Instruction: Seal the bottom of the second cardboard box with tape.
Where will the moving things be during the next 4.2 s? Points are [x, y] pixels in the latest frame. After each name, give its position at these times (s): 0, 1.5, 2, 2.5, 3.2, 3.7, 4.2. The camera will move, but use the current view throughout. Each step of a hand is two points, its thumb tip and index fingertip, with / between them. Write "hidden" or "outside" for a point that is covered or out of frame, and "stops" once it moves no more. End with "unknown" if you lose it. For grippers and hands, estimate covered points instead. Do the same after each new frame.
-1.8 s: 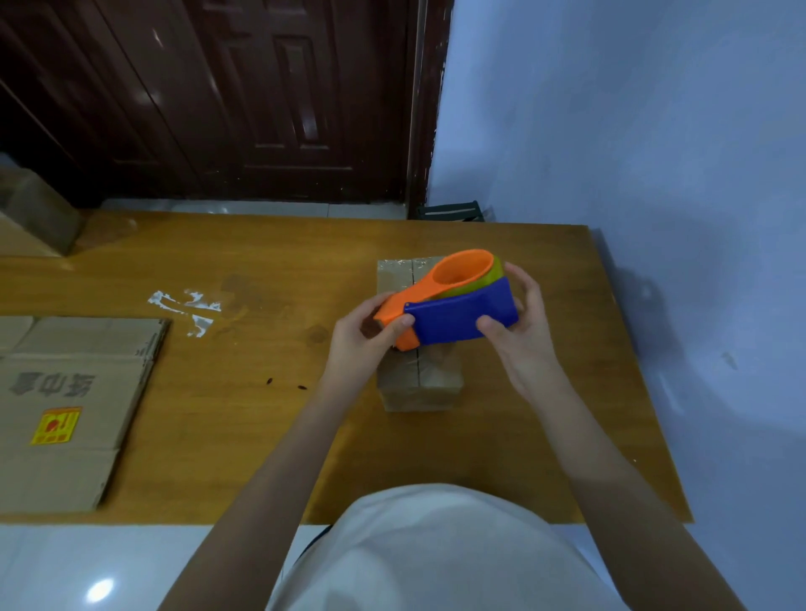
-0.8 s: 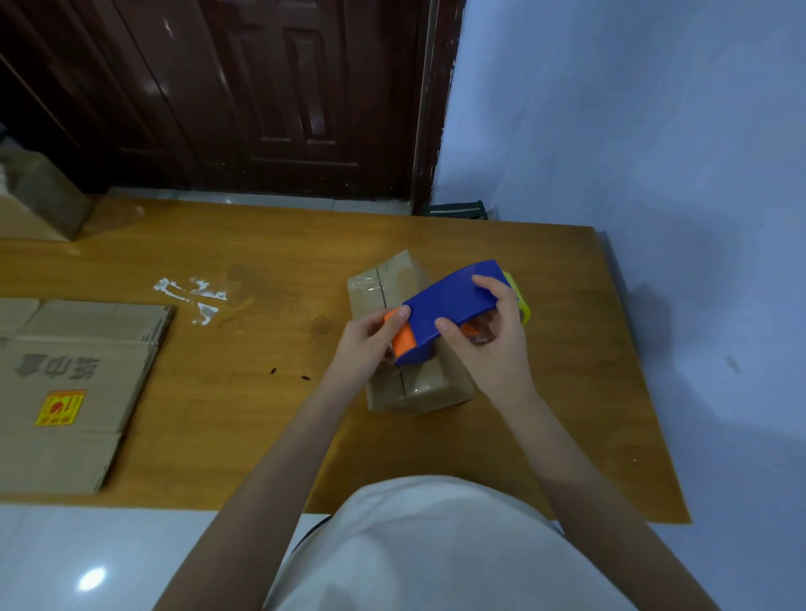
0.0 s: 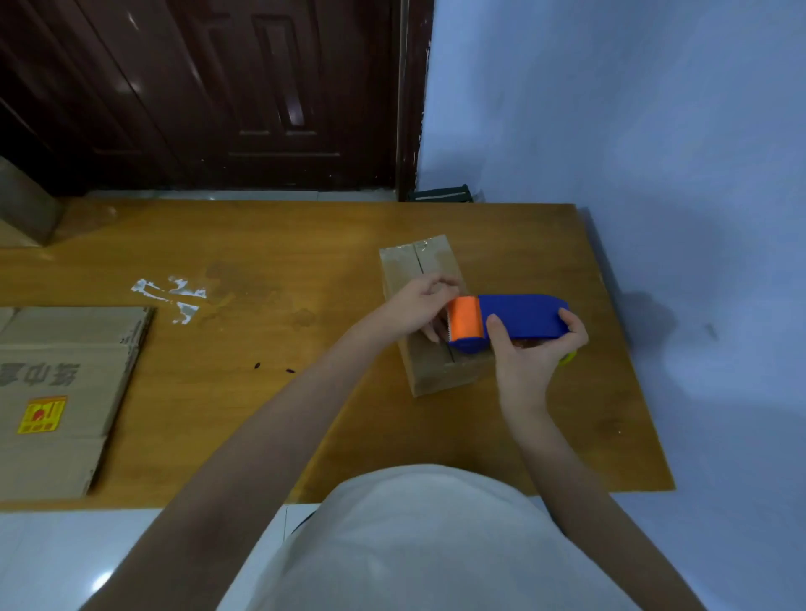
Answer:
blue and orange tape dispenser: [510, 321] [507, 323] [492, 324] [505, 320] [487, 325] [451, 304] [425, 301]
small plain cardboard box: [428, 315] [426, 310] [430, 303] [441, 298] [437, 293] [417, 291] [396, 292]
left hand: [460, 284]/[458, 281] [433, 343]/[431, 343] [431, 316]/[430, 311] [430, 302]/[438, 310] [412, 319]/[414, 324] [382, 320]/[379, 326] [358, 322]/[359, 326]
right hand: [493, 319]/[557, 310] [493, 327]/[554, 303] [489, 311]/[532, 318] [498, 309]/[553, 313] [470, 324]/[533, 310] [426, 310]/[477, 275] [404, 309]/[451, 271]

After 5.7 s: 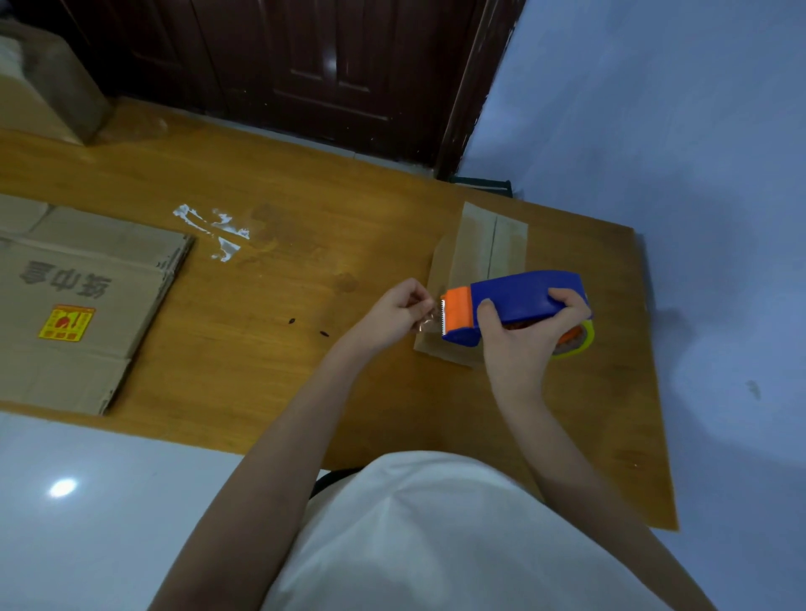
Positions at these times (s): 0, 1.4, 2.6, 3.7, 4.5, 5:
blue and orange tape dispenser: [516, 307] [515, 306] [513, 307] [605, 303] [592, 318] [575, 319]
left hand: [429, 302]/[431, 305] [437, 355]/[442, 331] [442, 351]/[431, 336] [431, 342]/[443, 317] [422, 354]/[446, 314] [453, 380]/[468, 320]
right hand: [484, 300]/[548, 287] [486, 301]/[548, 292] [493, 308]/[556, 291] [578, 300]/[650, 292] [537, 323]/[600, 304] [522, 323]/[573, 306]

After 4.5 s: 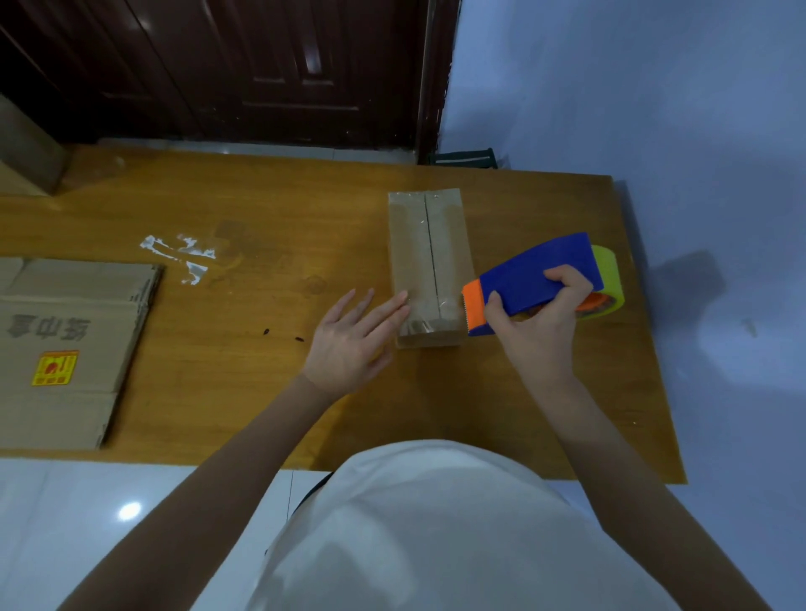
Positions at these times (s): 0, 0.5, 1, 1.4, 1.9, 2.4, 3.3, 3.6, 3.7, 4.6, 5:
blue and orange tape dispenser: [539, 283] [526, 287] [531, 302] [562, 303] [539, 294] [541, 294] [552, 331] [553, 329] [552, 327] hidden hidden
left hand: [388, 345]/[402, 302] [423, 366]/[426, 304] [396, 334]/[420, 296] [407, 335]/[427, 297] [417, 327]/[428, 297] [421, 326]/[427, 297] [421, 332]/[426, 298] stops
right hand: [489, 296]/[541, 268] [473, 299]/[522, 273] [541, 282]/[584, 294] [531, 297]/[592, 284] [496, 290]/[545, 266] [496, 290]/[546, 266] [521, 306]/[563, 288] [528, 284]/[555, 280] [529, 286]/[556, 277] unknown

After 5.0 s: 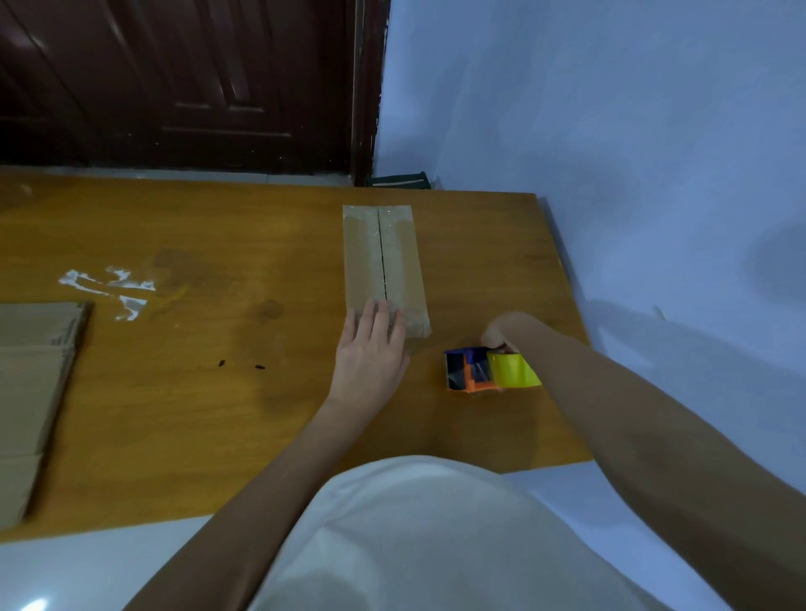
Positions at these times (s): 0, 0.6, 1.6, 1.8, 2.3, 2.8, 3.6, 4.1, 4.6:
small plain cardboard box: hidden [384, 275] [377, 287] [376, 296] [377, 301] [372, 300] stops

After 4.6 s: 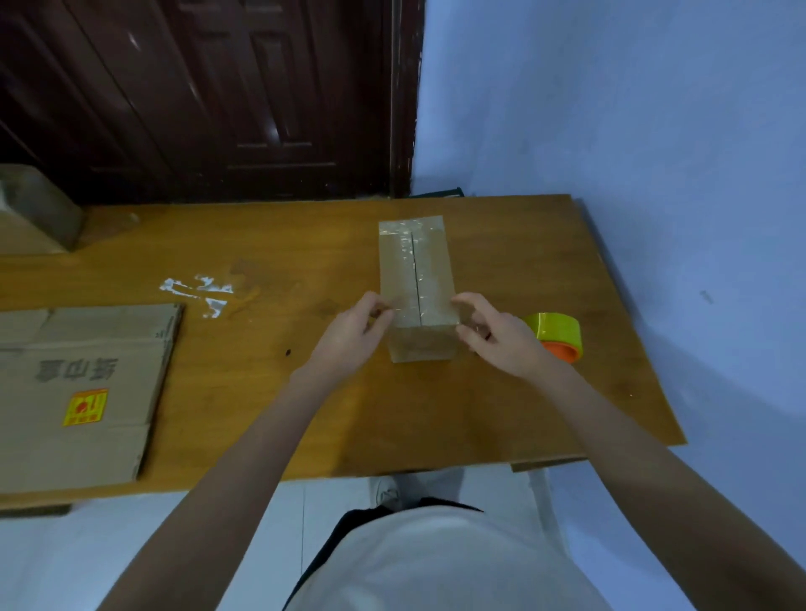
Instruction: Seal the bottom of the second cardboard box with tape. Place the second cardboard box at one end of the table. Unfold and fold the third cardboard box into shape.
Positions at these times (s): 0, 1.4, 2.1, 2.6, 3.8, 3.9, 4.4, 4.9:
small plain cardboard box: [417, 287] [296, 304] [131, 282] [156, 214] [177, 205] stops
printed cardboard box with yellow sticker: [78, 394] [78, 394] [78, 394] [78, 394] [78, 394] [80, 402] [70, 421] [97, 410]
left hand: [390, 310]/[390, 308] [248, 290]/[206, 294] [51, 311]/[14, 299] [87, 234]/[81, 227] outside outside outside outside
right hand: [460, 327]/[452, 302] [344, 343]/[368, 297] [169, 296]/[200, 258] [195, 229]/[215, 199] [145, 328]/[191, 325] [135, 349]/[187, 349] [78, 429]/[168, 413] [122, 440]/[175, 443]

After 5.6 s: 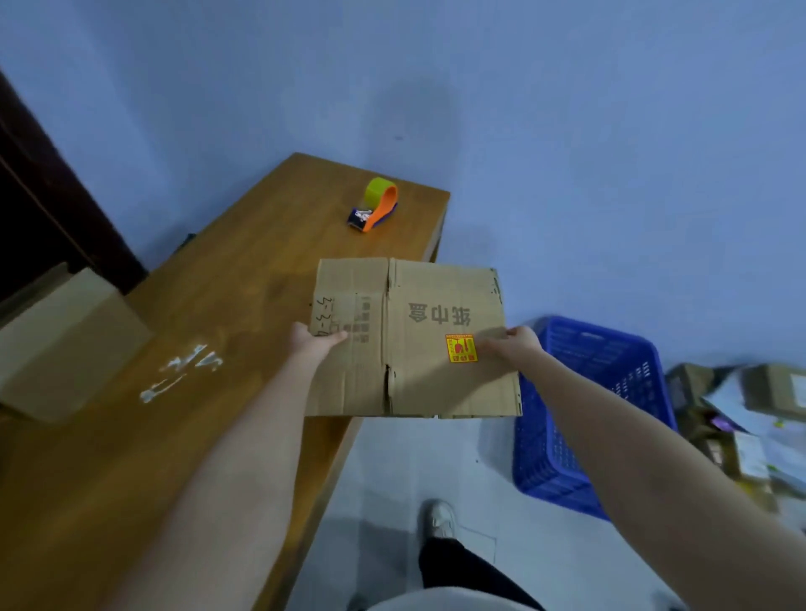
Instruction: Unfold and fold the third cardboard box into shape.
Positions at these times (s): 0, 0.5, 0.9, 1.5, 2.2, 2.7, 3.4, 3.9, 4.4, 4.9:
printed cardboard box with yellow sticker: [411, 338] [407, 240] [388, 191] [339, 142] [297, 165] [302, 169] [324, 205] [315, 197] [306, 177] [314, 189]
left hand: [349, 332]/[312, 329] [354, 240]/[317, 243] [339, 200]/[309, 206] [293, 154]/[260, 166] [264, 200]/[232, 222] [263, 191]/[268, 205] [287, 215]/[273, 240] [286, 215]/[256, 240] [305, 211]/[257, 226] [306, 250]/[286, 239]
right hand: [474, 340]/[503, 337] [462, 234]/[484, 235] [439, 180]/[453, 182] [383, 127]/[392, 136] [318, 147]/[317, 147] [316, 168]/[313, 170] [320, 181]/[321, 190] [314, 168]/[309, 178] [329, 170]/[312, 155] [341, 162]/[329, 177]

